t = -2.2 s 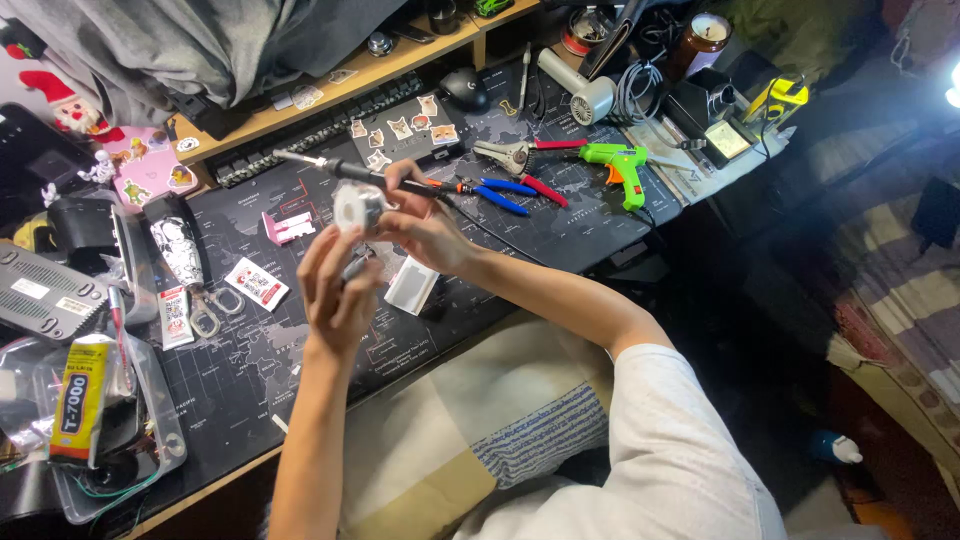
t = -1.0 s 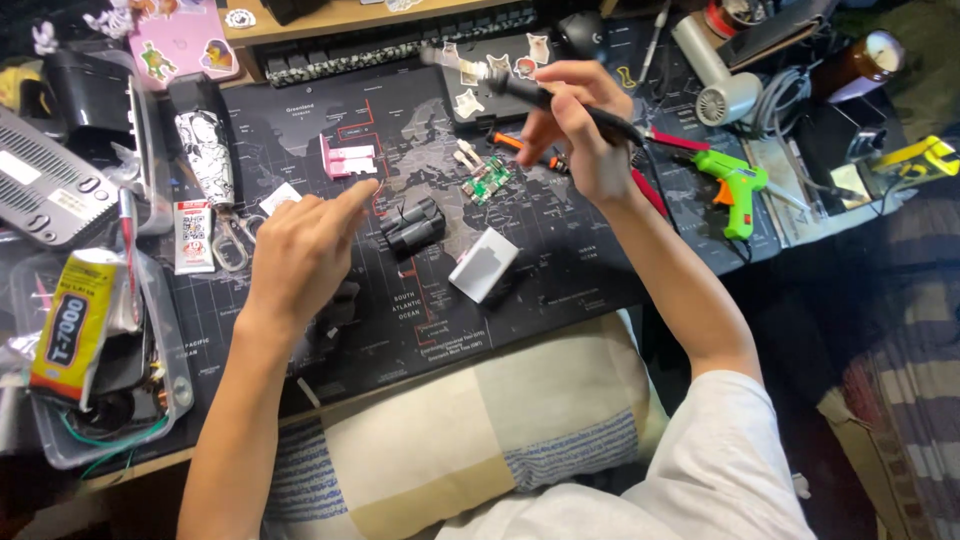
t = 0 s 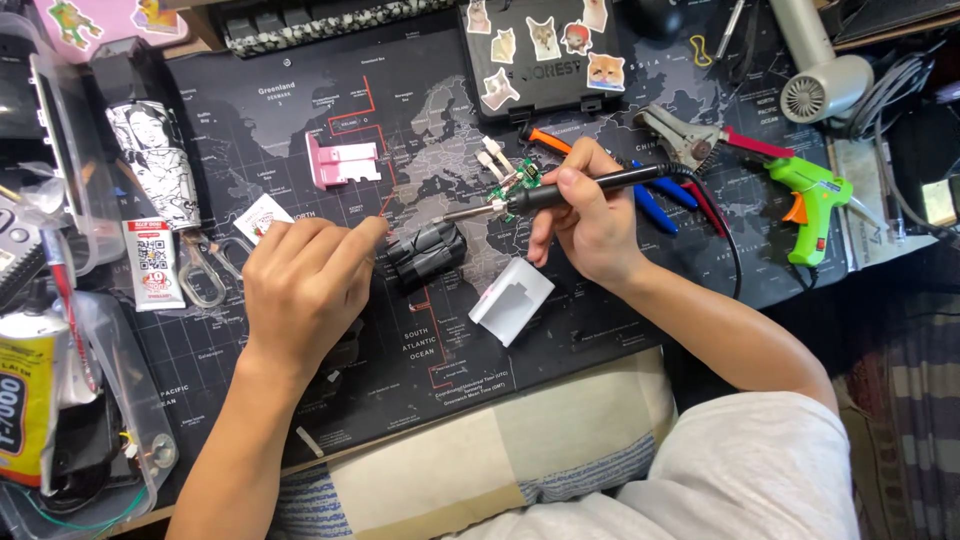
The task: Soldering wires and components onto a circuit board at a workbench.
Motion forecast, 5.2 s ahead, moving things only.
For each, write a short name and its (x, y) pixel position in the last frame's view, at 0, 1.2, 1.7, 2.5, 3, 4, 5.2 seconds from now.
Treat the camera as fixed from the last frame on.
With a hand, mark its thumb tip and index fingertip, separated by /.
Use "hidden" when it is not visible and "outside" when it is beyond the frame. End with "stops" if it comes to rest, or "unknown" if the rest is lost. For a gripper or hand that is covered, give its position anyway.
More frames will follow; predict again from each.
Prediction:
left hand: (356, 230)/(377, 230) (379, 238)/(389, 239) stops
right hand: (565, 173)/(545, 184) (553, 167)/(534, 185) stops

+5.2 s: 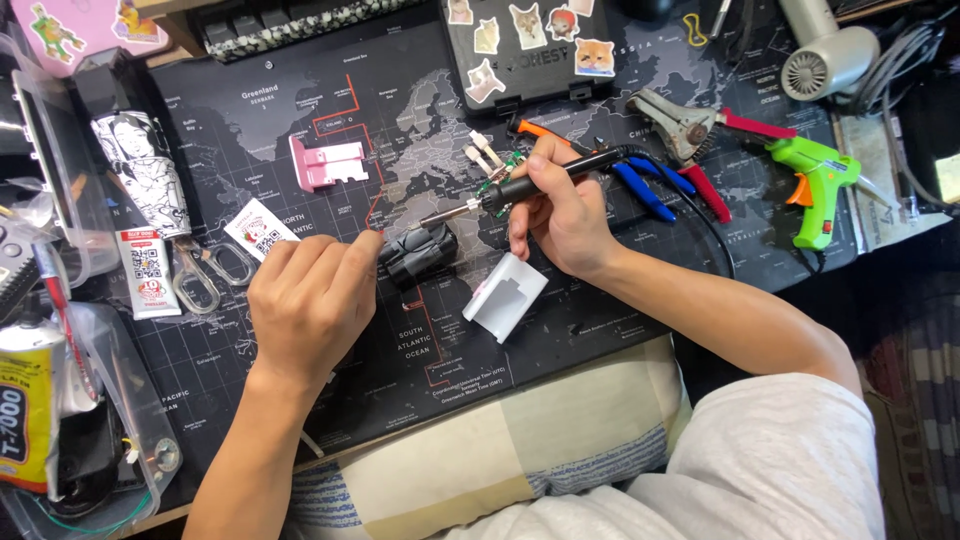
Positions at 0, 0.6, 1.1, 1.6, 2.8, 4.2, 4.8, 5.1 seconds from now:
black soldering iron: (516, 189) (515, 189) (516, 188) (516, 188) (515, 188) (515, 188) (515, 185) (531, 173)
left hand: (358, 241)/(372, 243) (368, 241)/(375, 243) (371, 241)/(378, 243) (369, 240)/(377, 241) (367, 240)/(375, 240) (372, 234)/(380, 235) (372, 233)/(381, 235) (340, 223)/(350, 227)
right hand: (532, 158)/(515, 176) (531, 157)/(512, 176) (529, 157)/(511, 176) (529, 156)/(511, 176) (531, 155)/(513, 175) (530, 155)/(512, 175) (531, 153)/(512, 173) (553, 138)/(530, 156)

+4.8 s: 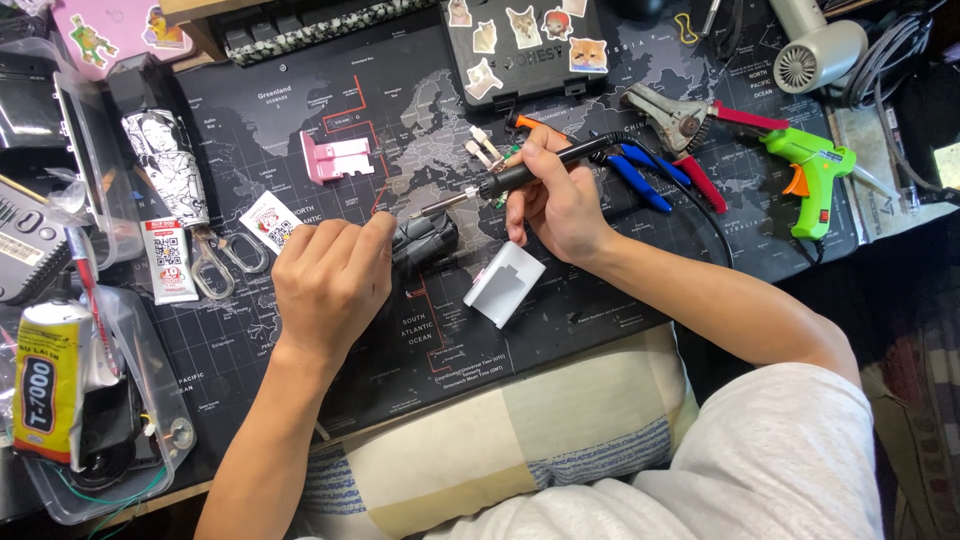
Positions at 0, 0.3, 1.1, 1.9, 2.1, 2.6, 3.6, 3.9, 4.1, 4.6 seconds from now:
black soldering iron: (513, 177) (528, 164) (884, 207) outside outside outside outside outside outside outside
left hand: (377, 221)/(385, 223) (347, 211)/(356, 215) (283, 210)/(273, 215) (254, 151)/(262, 165) (244, 170)/(245, 194) (256, 192)/(249, 198) (294, 206)/(279, 214) stops
right hand: (528, 146)/(510, 166) (547, 130)/(526, 148) (935, 216)/(889, 195) outside outside outside outside outside outside outside

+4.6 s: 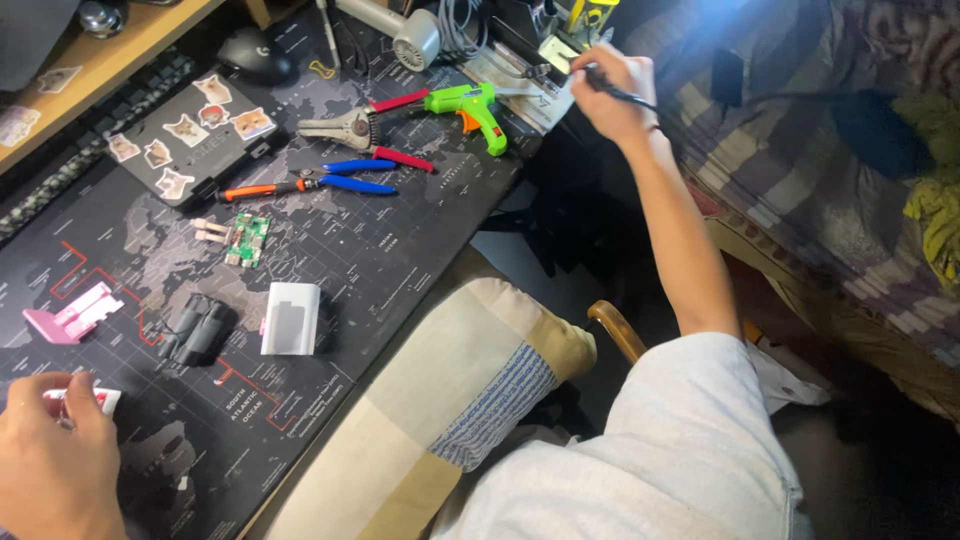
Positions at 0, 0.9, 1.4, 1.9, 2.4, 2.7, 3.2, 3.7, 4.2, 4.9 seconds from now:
black soldering iron: (595, 77) (535, 203) (397, 224) (169, 176) (205, 153) (217, 200) (225, 207) (201, 209) (164, 197) (157, 233)
black battery pack: (198, 328) (198, 328) (198, 328) (194, 331) (197, 328) (201, 326) (200, 331) (205, 332) (191, 328) (181, 346)
green circuit board: (246, 240) (246, 240) (246, 240) (246, 240) (246, 240) (246, 240) (244, 243) (188, 249) (151, 272) (179, 324)
left hand: (80, 377)/(72, 390) (177, 423)/(163, 441) (176, 416)/(164, 415) (169, 356)/(147, 341) (181, 328)/(174, 330) (189, 340)/(178, 335) (218, 354)/(164, 330) (216, 356)/(173, 327) (197, 352)/(158, 329) (156, 344)/(142, 352)
right hand: (581, 71)/(574, 70) (558, 182)/(551, 189) (413, 209)/(407, 212) (178, 207)/(177, 198) (250, 209)/(201, 168) (262, 242)/(202, 210) (264, 249)/(217, 222) (206, 259)/(188, 240) (174, 286)/(155, 221) (197, 325)/(159, 241)

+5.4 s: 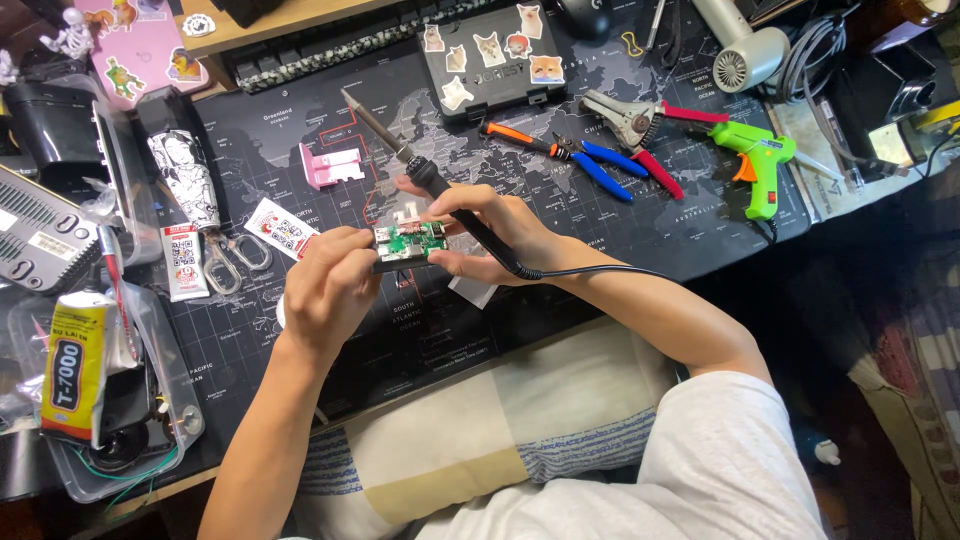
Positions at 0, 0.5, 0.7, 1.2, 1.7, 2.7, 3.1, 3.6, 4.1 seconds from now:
black soldering iron: (435, 185) (446, 187) (455, 199) (446, 182) (458, 162) (455, 160) (462, 168) (465, 169) (469, 163)
black battery pack: (402, 261) (405, 258) (407, 260) (407, 261) (417, 235) (419, 237) (407, 243) (412, 237) (409, 231)
green circuit board: (410, 240) (409, 237) (408, 242) (409, 243) (413, 226) (413, 219) (411, 222) (413, 221) (413, 212)
left hand: (382, 241)/(377, 250) (376, 248)/(384, 253) (377, 250)/(382, 256) (378, 247)/(383, 259) (383, 242)/(390, 247) (391, 253)/(409, 252) (406, 245)/(402, 254) (391, 245)/(401, 246) (402, 233)/(370, 231)
right hand: (435, 256)/(440, 207) (421, 274)/(437, 220) (422, 274)/(447, 229) (428, 258)/(453, 208) (434, 241)/(462, 186) (430, 236)/(457, 185) (430, 242)/(462, 193) (431, 242)/(464, 197) (432, 234)/(468, 193)

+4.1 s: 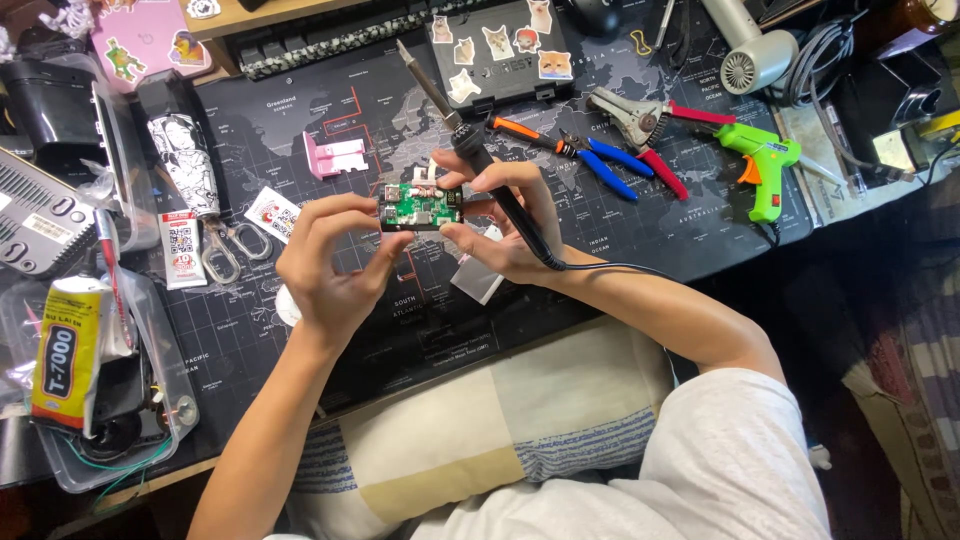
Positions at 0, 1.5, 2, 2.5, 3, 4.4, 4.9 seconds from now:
black soldering iron: (478, 158) (477, 157) (455, 138) (468, 131) (472, 138) (472, 124) (470, 124)
black battery pack: (415, 225) (420, 205) (420, 208) (419, 204) (420, 220) (417, 204) (418, 206)
green circuit board: (420, 206) (424, 187) (419, 190) (422, 184) (421, 202) (423, 182) (423, 183)
left hand: (408, 227)/(377, 223) (404, 225)/(404, 223) (402, 213)/(391, 210) (422, 234)/(365, 204) (401, 216)/(384, 183) (424, 225)/(380, 222) (425, 219)/(381, 199)
right hand: (439, 229)/(477, 188) (436, 211)/(469, 186) (431, 210)/(452, 165) (442, 201)/(467, 155) (445, 215)/(473, 168) (446, 194)/(476, 142) (445, 196)/(477, 143)

